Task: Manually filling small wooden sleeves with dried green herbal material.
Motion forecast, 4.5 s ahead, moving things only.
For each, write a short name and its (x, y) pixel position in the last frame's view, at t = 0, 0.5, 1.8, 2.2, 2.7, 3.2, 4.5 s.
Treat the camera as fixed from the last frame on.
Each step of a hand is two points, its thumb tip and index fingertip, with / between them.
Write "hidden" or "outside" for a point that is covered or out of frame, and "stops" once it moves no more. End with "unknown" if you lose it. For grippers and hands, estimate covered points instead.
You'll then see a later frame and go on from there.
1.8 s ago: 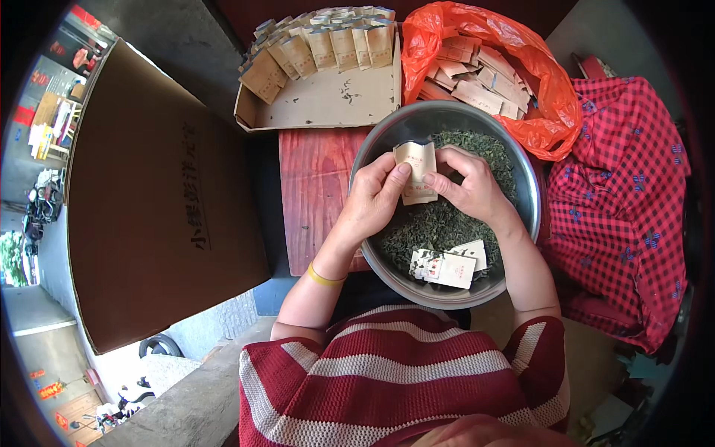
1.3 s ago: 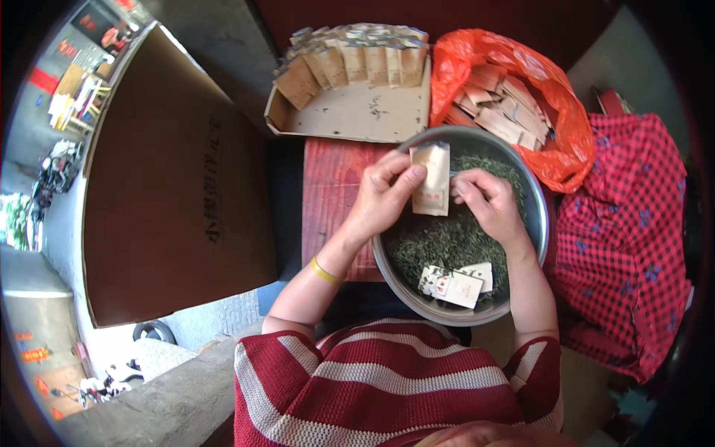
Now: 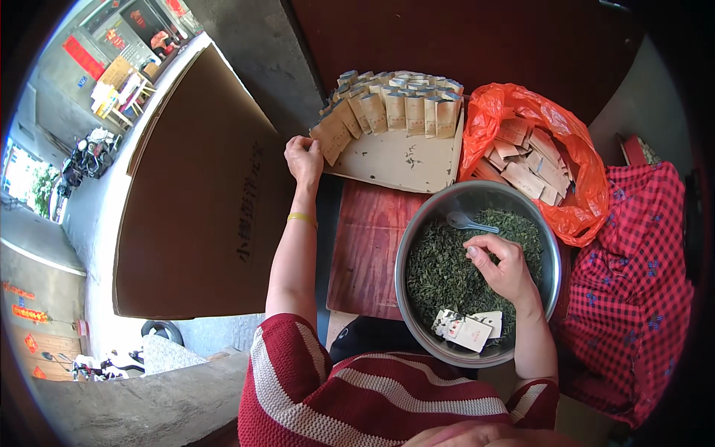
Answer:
kraft paper tea sleeve: (467, 332) (467, 332) (467, 332) (464, 332) (475, 271) (469, 247) (459, 260)
left hand: (317, 141)/(312, 145) (322, 143)/(307, 142) (458, 263)/(461, 252) (462, 266)/(464, 256) (461, 256)/(465, 251) (440, 241)/(451, 238) (434, 236)/(448, 237)
right hand: (472, 249)/(470, 244) (471, 255)/(469, 251) (463, 330)/(464, 314) (471, 324)/(472, 320) (468, 246)/(469, 245) (498, 222)/(482, 228) (496, 263)/(473, 241)

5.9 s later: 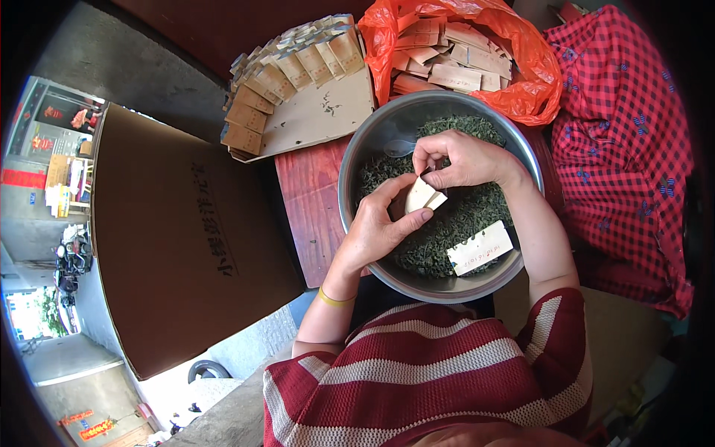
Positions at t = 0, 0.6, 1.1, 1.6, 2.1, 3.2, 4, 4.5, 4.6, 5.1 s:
kraft paper tea sleeve: (420, 198) (386, 172) (372, 168) (378, 168) (394, 172) (396, 170) (397, 175) (392, 168) stops
clear blue plastic spoon: (401, 150) (410, 145) (408, 147) (417, 154) (433, 124) (420, 155) (427, 141) (419, 144) (420, 144) (429, 144)
left hand: (428, 214)/(417, 182) (402, 187)/(383, 160) (385, 179)/(370, 154) (392, 181)/(374, 155) (405, 186)/(381, 158) (405, 186)/(384, 162) (407, 188)/(386, 160) (403, 184)/(382, 161) stops
right hand: (420, 183)/(422, 173) (434, 145)/(434, 140) (416, 136)/(417, 134) (411, 124)/(417, 142) (456, 81)/(444, 105) (411, 134)/(419, 145) (437, 125)/(440, 125) (413, 127)/(424, 124) (407, 136)/(418, 135) (425, 107)/(431, 126)

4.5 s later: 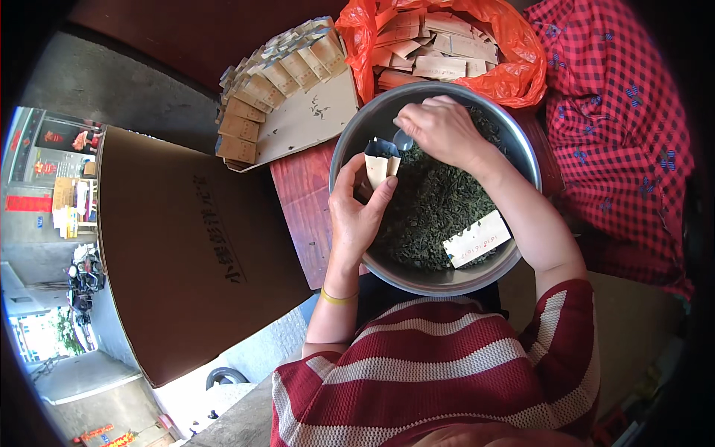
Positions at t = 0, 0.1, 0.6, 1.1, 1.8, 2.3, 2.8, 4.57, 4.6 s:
kraft paper tea sleeve: (381, 165) (381, 166) (379, 165) (382, 172) (380, 174) (387, 176) (401, 171) (391, 180) (392, 179)
left hand: (393, 180)/(371, 159) (393, 180)/(372, 158) (392, 180)/(371, 158) (393, 182)/(371, 161) (390, 180)/(375, 155) (411, 190)/(409, 173) (422, 188)/(416, 167) (391, 181)/(388, 170) (390, 180)/(387, 169)
right hand: (399, 122)/(410, 119) (394, 132)/(405, 129) (407, 101)/(417, 119) (417, 115)/(419, 113) (410, 159)/(396, 145) (407, 176)/(402, 161) (420, 177)/(419, 161) (423, 160)/(410, 153) (422, 163)/(410, 154)

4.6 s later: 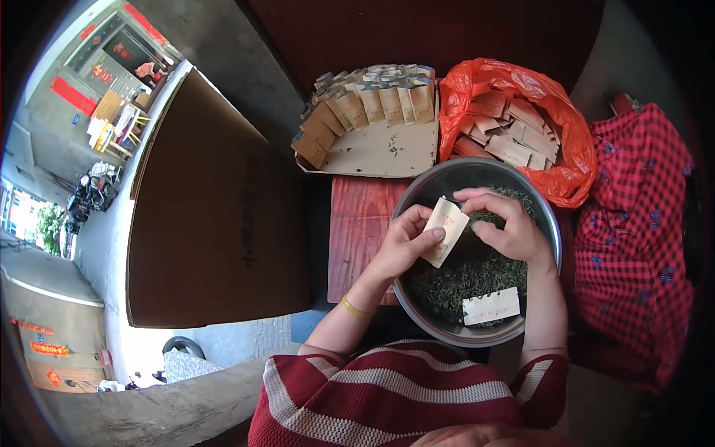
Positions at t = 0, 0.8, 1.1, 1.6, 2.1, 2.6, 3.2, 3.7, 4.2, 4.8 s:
kraft paper tea sleeve: (444, 231) (443, 235) (446, 229) (453, 252) (451, 247) (454, 243) (450, 226) (441, 228) (433, 224) (433, 229)
left hand: (443, 232)/(442, 222) (443, 229)/(443, 231) (441, 223)/(447, 231) (449, 239)/(439, 253) (448, 234)/(441, 247) (449, 230)/(442, 240) (453, 230)/(442, 232) (442, 220)/(439, 222) (439, 217)/(437, 213) (430, 213)/(434, 222)
right hand: (474, 227)/(468, 216) (458, 234)/(461, 224) (458, 231)/(457, 211) (457, 265)/(461, 251) (455, 249)/(470, 239) (471, 221)/(483, 217) (457, 237)/(466, 224) (451, 219)/(461, 211) (450, 220)/(456, 215) (447, 225)/(452, 222)

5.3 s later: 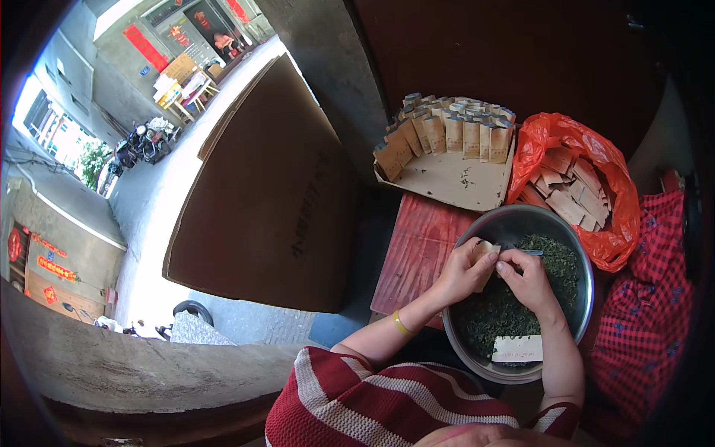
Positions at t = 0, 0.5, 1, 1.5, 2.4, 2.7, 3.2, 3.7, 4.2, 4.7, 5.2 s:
kraft paper tea sleeve: (484, 257) (476, 265) (477, 268) (480, 272) (487, 270) (485, 272) (479, 261) (489, 266) (451, 206) (407, 147) (410, 141)
left hand: (495, 250)/(490, 256) (485, 252)/(483, 256) (490, 252)/(493, 246) (492, 251)/(490, 257) (485, 252)/(486, 261) (483, 253)/(486, 257) (475, 244)/(478, 249) (486, 254)/(487, 256) (439, 198)/(438, 203) (400, 142)/(400, 145) (401, 134)/(393, 123)
right hand: (498, 264)/(498, 262) (486, 290)/(488, 287) (487, 279)/(492, 272) (492, 266)/(499, 267) (512, 249)/(515, 254) (507, 254)/(513, 258) (485, 286)/(489, 279) (501, 263)/(507, 257) (522, 248)/(517, 247) (512, 263)/(512, 258) (507, 269)/(508, 263)

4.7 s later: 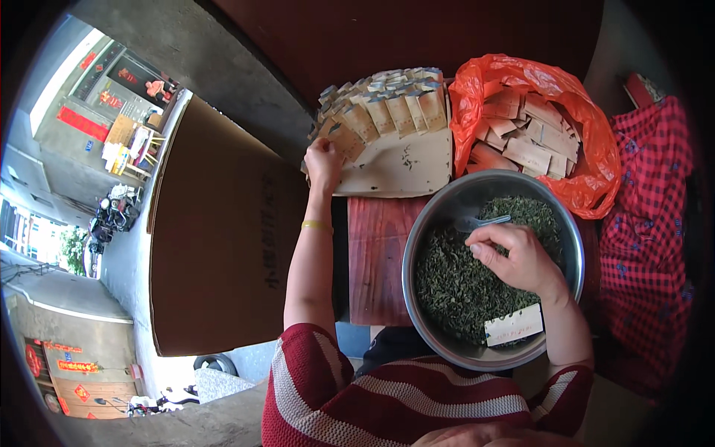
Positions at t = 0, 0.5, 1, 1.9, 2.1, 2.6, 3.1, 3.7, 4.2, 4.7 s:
kraft paper tea sleeve: (514, 325) (514, 325) (514, 325) (502, 295) (471, 254) (464, 257) (477, 257) (468, 247) (448, 230) (444, 227)
clear blue plastic spoon: (480, 222) (480, 222) (480, 222) (480, 222) (480, 222) (480, 222) (480, 222) (485, 222) (470, 213) (467, 215)
left hand: (330, 143)/(332, 146) (331, 132)/(321, 124) (398, 144)/(401, 138) (497, 294)/(507, 278) (468, 243)/(472, 240) (457, 238)/(462, 232) (481, 275)/(479, 236) (473, 264)/(469, 227) (456, 240)/(443, 208) (453, 239)/(437, 208)
right hand: (475, 247)/(475, 241) (471, 255)/(471, 248) (506, 203)/(498, 198) (502, 188)/(492, 186) (488, 211)/(480, 212) (480, 240)/(478, 244) (483, 249)/(479, 257) (488, 220)/(494, 222) (487, 219)/(489, 216) (474, 204)/(476, 201)

